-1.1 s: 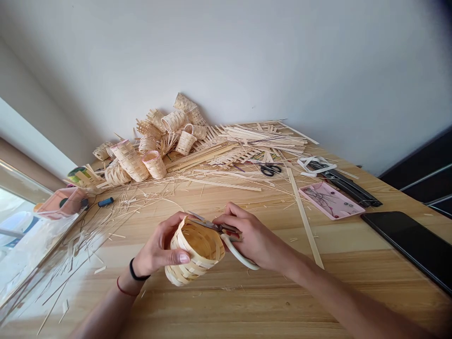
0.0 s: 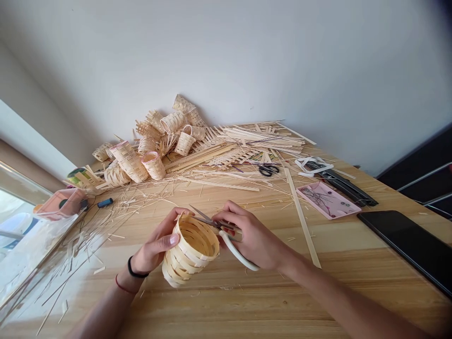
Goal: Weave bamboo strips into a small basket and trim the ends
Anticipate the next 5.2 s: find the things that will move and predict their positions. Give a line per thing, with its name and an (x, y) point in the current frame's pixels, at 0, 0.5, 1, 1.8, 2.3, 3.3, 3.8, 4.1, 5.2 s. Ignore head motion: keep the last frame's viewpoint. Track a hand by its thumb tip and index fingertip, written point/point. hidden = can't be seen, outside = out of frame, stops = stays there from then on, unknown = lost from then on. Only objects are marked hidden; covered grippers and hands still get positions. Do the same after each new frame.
small woven bamboo basket: (190, 250) (187, 264) (190, 270) (192, 272) (190, 261) (194, 262) (192, 261) (190, 253) (197, 241)
white-handled scissors: (226, 234) (225, 238) (228, 243) (229, 242) (230, 235) (227, 245) (225, 244) (224, 238) (226, 234)
left hand: (177, 238)/(194, 217) (174, 235)/(189, 230) (184, 234)/(200, 234) (177, 273)/(202, 236) (179, 256)/(195, 225) (183, 266)/(199, 236) (179, 260)/(198, 235) (176, 238)/(196, 224) (202, 283)/(205, 221)
right hand: (214, 236)/(210, 230) (208, 244)/(208, 234) (212, 256)/(201, 232) (212, 253)/(212, 243) (212, 240)/(209, 228) (214, 248)/(208, 240) (213, 242)/(205, 241) (214, 238)/(209, 237) (219, 235)/(209, 228)

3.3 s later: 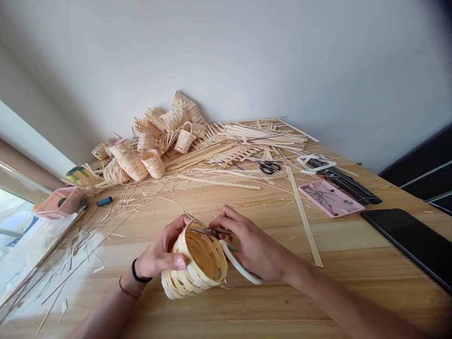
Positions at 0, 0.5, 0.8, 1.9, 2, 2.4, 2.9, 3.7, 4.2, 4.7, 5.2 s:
small woven bamboo basket: (194, 262) (192, 261) (190, 253) (197, 241) (198, 241) (196, 240) (193, 244) stops
white-handled scissors: (227, 245) (226, 243) (225, 238) (227, 233) (227, 233) (227, 231) (227, 234) (228, 233) (228, 230) (229, 234) (229, 235)
left hand: (183, 266)/(199, 236) (179, 261)/(198, 234) (176, 237)/(196, 223) (202, 283)/(206, 220) (202, 284)/(206, 221) (197, 282)/(204, 221) (188, 279)/(203, 223) (183, 274)/(203, 220) (183, 272)/(203, 219) (185, 281)/(205, 223) (186, 287)/(208, 226)
right hand: (215, 247)/(208, 239) (214, 242)/(205, 240) (214, 237)/(209, 237) (219, 234)/(210, 227) (220, 233)/(209, 227) (217, 232)/(208, 227) (214, 232)/(211, 232) (215, 233)/(211, 231) (216, 229)/(212, 226) (217, 236)/(210, 228) (217, 235)/(210, 231)

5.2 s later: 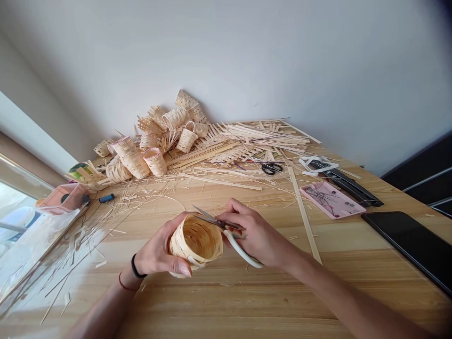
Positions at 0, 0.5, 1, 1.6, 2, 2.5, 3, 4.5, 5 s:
small woven bamboo basket: (196, 242) (195, 242) (189, 233) (187, 229) (187, 230) (195, 230) (197, 232) (177, 226) (170, 210)
white-handled scissors: (230, 233) (228, 231) (233, 223) (232, 237) (229, 229) (229, 228) (228, 229) (227, 218) (223, 226)
left hand: (188, 281)/(209, 223) (187, 276)/(207, 222) (183, 235)/(196, 205) (187, 223)/(195, 206) (175, 205)/(183, 195) (187, 229)/(188, 202) (190, 234)/(186, 204) (162, 200)/(188, 201) (149, 198)/(168, 185)
right hand: (218, 233)/(211, 229) (217, 230)/(210, 228) (220, 223)/(216, 215) (217, 240)/(204, 213) (221, 228)/(219, 204) (224, 227)/(219, 206) (226, 225)/(223, 222) (223, 219)/(220, 207) (215, 231)/(215, 219)

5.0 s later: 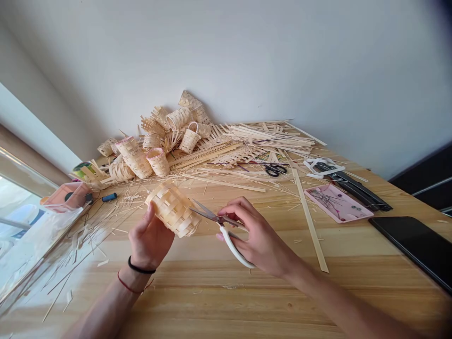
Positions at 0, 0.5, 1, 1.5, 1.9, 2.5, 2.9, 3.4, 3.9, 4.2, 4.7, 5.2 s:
small woven bamboo basket: (173, 210) (174, 209) (174, 208) (178, 212) (184, 211) (174, 211) (172, 211) (184, 212) (178, 209) stops
white-handled scissors: (226, 228) (226, 226) (226, 226) (224, 227) (227, 228) (231, 220) (227, 234) stops
left hand: (152, 198)/(171, 185) (154, 199)/(170, 187) (155, 196)/(170, 186) (158, 199)/(175, 188) (164, 204)/(181, 192) (155, 205)/(172, 191) (152, 207)/(174, 187) (184, 222)/(190, 202) (188, 225)/(190, 202) (187, 226)/(190, 203) (185, 221)/(191, 205) (190, 222)/(192, 207)
right hand: (218, 232)/(218, 221) (218, 230)/(221, 221) (219, 230)/(223, 226) (219, 231)/(222, 225) (220, 230)/(224, 226) (222, 224)/(231, 218) (219, 239)/(227, 230) (219, 237)/(224, 231) (219, 237)/(223, 232) (220, 239)/(222, 233) (219, 240)/(221, 234) (219, 236)/(224, 235)

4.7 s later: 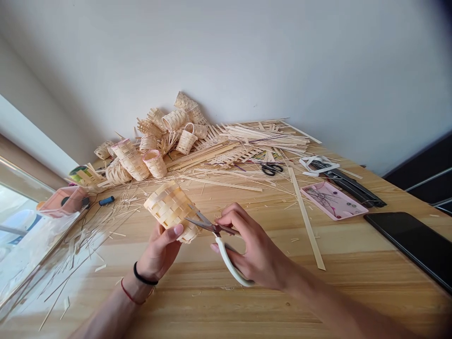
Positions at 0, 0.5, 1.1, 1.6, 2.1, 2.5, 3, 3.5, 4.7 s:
white-handled scissors: (222, 238) (223, 237) (224, 241) (231, 231) (227, 233) (227, 233) (228, 231) (228, 235) (226, 238)
left hand: (182, 224)/(187, 207) (186, 225)/(189, 209) (185, 222)/(189, 203) (178, 227)/(184, 199) (187, 224)/(189, 204) (190, 222)/(185, 200) (185, 220)/(184, 199) (179, 232)/(189, 205) (155, 213)/(172, 203)
right hand: (216, 241)/(217, 235) (216, 238)/(221, 237) (218, 237)/(224, 241) (221, 229)/(227, 226) (223, 234)/(223, 228) (223, 230)/(225, 231) (222, 227)/(228, 230) (222, 234)/(222, 230) (222, 237)/(221, 233)

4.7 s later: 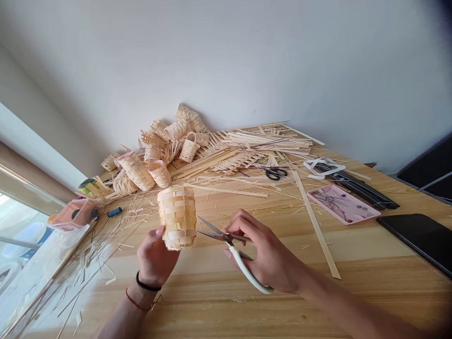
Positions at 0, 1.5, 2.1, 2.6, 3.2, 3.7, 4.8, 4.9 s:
small woven bamboo basket: (177, 218) (187, 220) (189, 224) (194, 226) (189, 219) (196, 225) (187, 217) (184, 216)
left hand: (163, 224)/(179, 214) (171, 220)/(189, 219) (174, 214)/(192, 222) (179, 217)/(200, 228) (175, 217)/(191, 218) (186, 222)/(204, 222) (178, 219)/(191, 209) (178, 221)/(192, 208)
right hand: (230, 247)/(229, 243) (232, 244)/(229, 243) (232, 243)/(228, 243) (233, 241)/(231, 245) stops

